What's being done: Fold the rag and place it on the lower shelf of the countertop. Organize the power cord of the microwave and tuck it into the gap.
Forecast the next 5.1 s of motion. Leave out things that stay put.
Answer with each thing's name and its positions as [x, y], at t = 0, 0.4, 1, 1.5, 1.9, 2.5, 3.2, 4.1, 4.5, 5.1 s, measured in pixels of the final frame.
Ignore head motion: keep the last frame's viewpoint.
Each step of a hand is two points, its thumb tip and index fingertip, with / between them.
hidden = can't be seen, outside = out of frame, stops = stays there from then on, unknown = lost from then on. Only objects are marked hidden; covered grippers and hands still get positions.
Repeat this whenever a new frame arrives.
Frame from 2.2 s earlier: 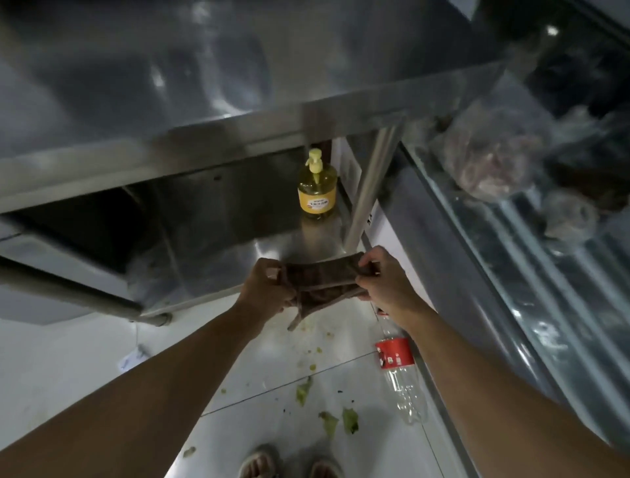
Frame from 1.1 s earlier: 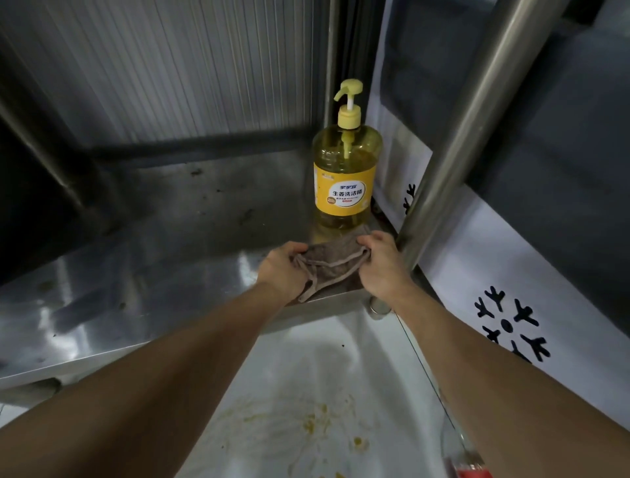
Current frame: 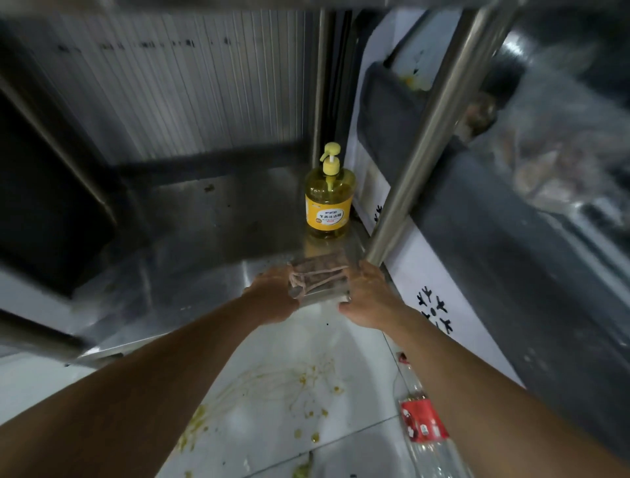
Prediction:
left hand: [298, 292]/[289, 268] [297, 257]/[287, 229] unknown
right hand: [339, 301]/[342, 255] [397, 263]/[390, 225] unknown

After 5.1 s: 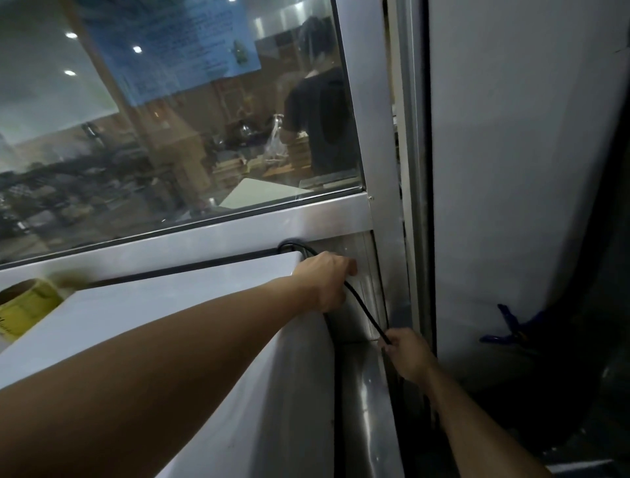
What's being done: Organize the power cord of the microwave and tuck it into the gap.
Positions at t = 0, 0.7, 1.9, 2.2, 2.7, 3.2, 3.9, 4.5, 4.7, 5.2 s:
black microwave power cord: [367, 312] [408, 277] [204, 313] hidden hidden hidden hidden hidden hidden hidden
left hand: [341, 289]/[354, 262] [388, 266]/[395, 246] [222, 238]/[232, 237] [204, 251]/[207, 215] outside/[3, 264] outside outside outside outside outside
right hand: [383, 346]/[378, 354] [424, 293]/[408, 294] [363, 332]/[341, 334] [297, 286]/[271, 282] [291, 450]/outside [291, 318]/[301, 350] outside outside outside outside/[88, 437]

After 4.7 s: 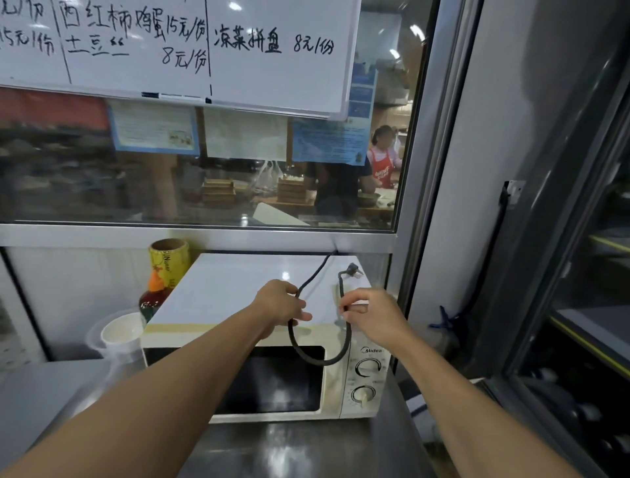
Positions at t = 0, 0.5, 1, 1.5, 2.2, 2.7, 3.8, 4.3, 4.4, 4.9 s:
black microwave power cord: [315, 362] [327, 372] [345, 348] [372, 288] [408, 273] [409, 265] [412, 297] [391, 327] [389, 328] [394, 325]
left hand: [305, 315]/[297, 296] [311, 319]/[308, 321] [321, 328]/[337, 320] [342, 287]/[347, 267] [369, 253]/[378, 244] [385, 248]/[380, 245] [398, 277]/[392, 272] [384, 289]/[384, 291] [383, 290]/[383, 293] [377, 291]/[376, 293]
right hand: [345, 314]/[338, 305] [329, 310]/[330, 297] [328, 305]/[333, 304] [373, 294]/[371, 284] [416, 287]/[406, 275] [415, 278]/[408, 276] [413, 311]/[407, 313] [388, 345]/[382, 343] [387, 349]/[380, 347] [388, 343]/[396, 347]

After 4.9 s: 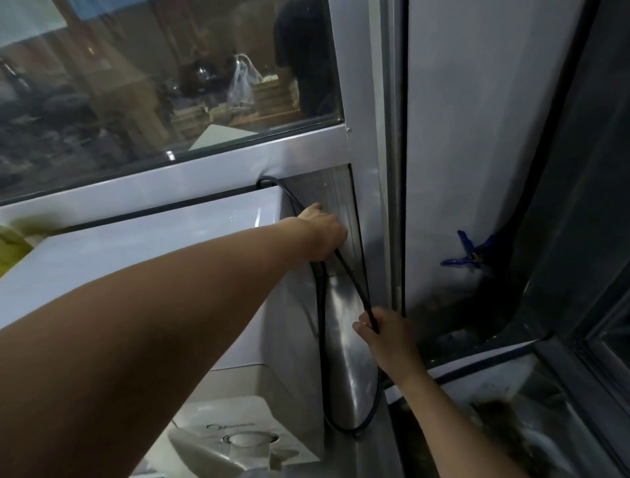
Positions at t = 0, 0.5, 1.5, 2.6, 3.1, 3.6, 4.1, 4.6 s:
black microwave power cord: [360, 293] [358, 296] [359, 312] [329, 310] [335, 323] [350, 300] [327, 317] [345, 302]
left hand: [326, 239]/[329, 241] [322, 240]/[330, 239] [324, 265]/[344, 260] [296, 230]/[329, 231] [321, 250]/[333, 241] [328, 244]/[330, 236] [308, 236]/[308, 239] [312, 233]/[312, 238]
right hand: [353, 322]/[363, 332] [369, 334]/[365, 334] [342, 303]/[332, 296] [340, 323]/[335, 324] [347, 308]/[339, 322] [348, 322]/[354, 326] [346, 340]/[338, 334] [353, 335]/[353, 332]

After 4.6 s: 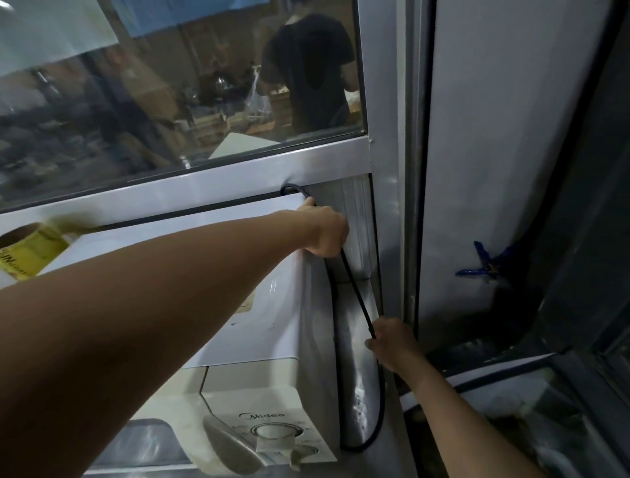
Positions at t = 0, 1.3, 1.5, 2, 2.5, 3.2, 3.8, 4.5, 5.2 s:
black microwave power cord: [362, 306] [405, 377] [401, 404] [407, 394] [390, 381] [389, 380] [375, 366] [343, 346] [333, 337]
left hand: [334, 238]/[333, 243] [393, 353]/[387, 338] [380, 366]/[380, 360] [359, 370]/[344, 369] [363, 366]/[360, 358] [339, 352]/[348, 352] [351, 322]/[352, 314] [341, 270]/[342, 262] [337, 273]/[339, 276]
right hand: [369, 339]/[369, 337] [407, 427]/[402, 432] [425, 455]/[411, 471] [446, 404]/[435, 400] [418, 396]/[413, 405] [440, 377]/[435, 353] [392, 331]/[385, 330] [362, 308]/[365, 302] [391, 302]/[393, 307]

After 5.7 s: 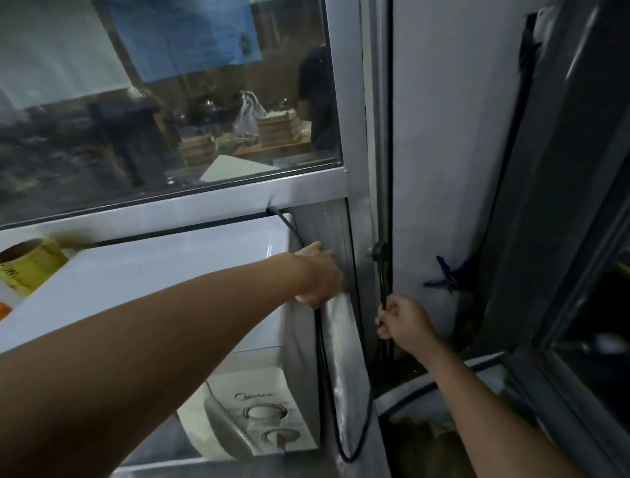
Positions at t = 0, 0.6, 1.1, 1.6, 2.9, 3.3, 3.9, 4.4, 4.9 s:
black microwave power cord: [333, 394] [346, 330] [341, 353] [350, 340] [337, 354] [336, 358] [331, 364] stops
left hand: [325, 298]/[323, 292] [338, 288]/[338, 276] [330, 307]/[336, 283] [327, 294]/[333, 291] [318, 305]/[330, 300] [320, 311]/[332, 302] [314, 320]/[324, 310] [315, 318]/[330, 307] [316, 322]/[332, 311]
right hand: [385, 314]/[382, 317] [365, 322]/[355, 311] [353, 350]/[339, 336] [362, 359]/[361, 367] [378, 384]/[371, 385] [357, 403]/[352, 405] [345, 417]/[339, 418] [349, 411]/[344, 410] [353, 412]/[346, 409]

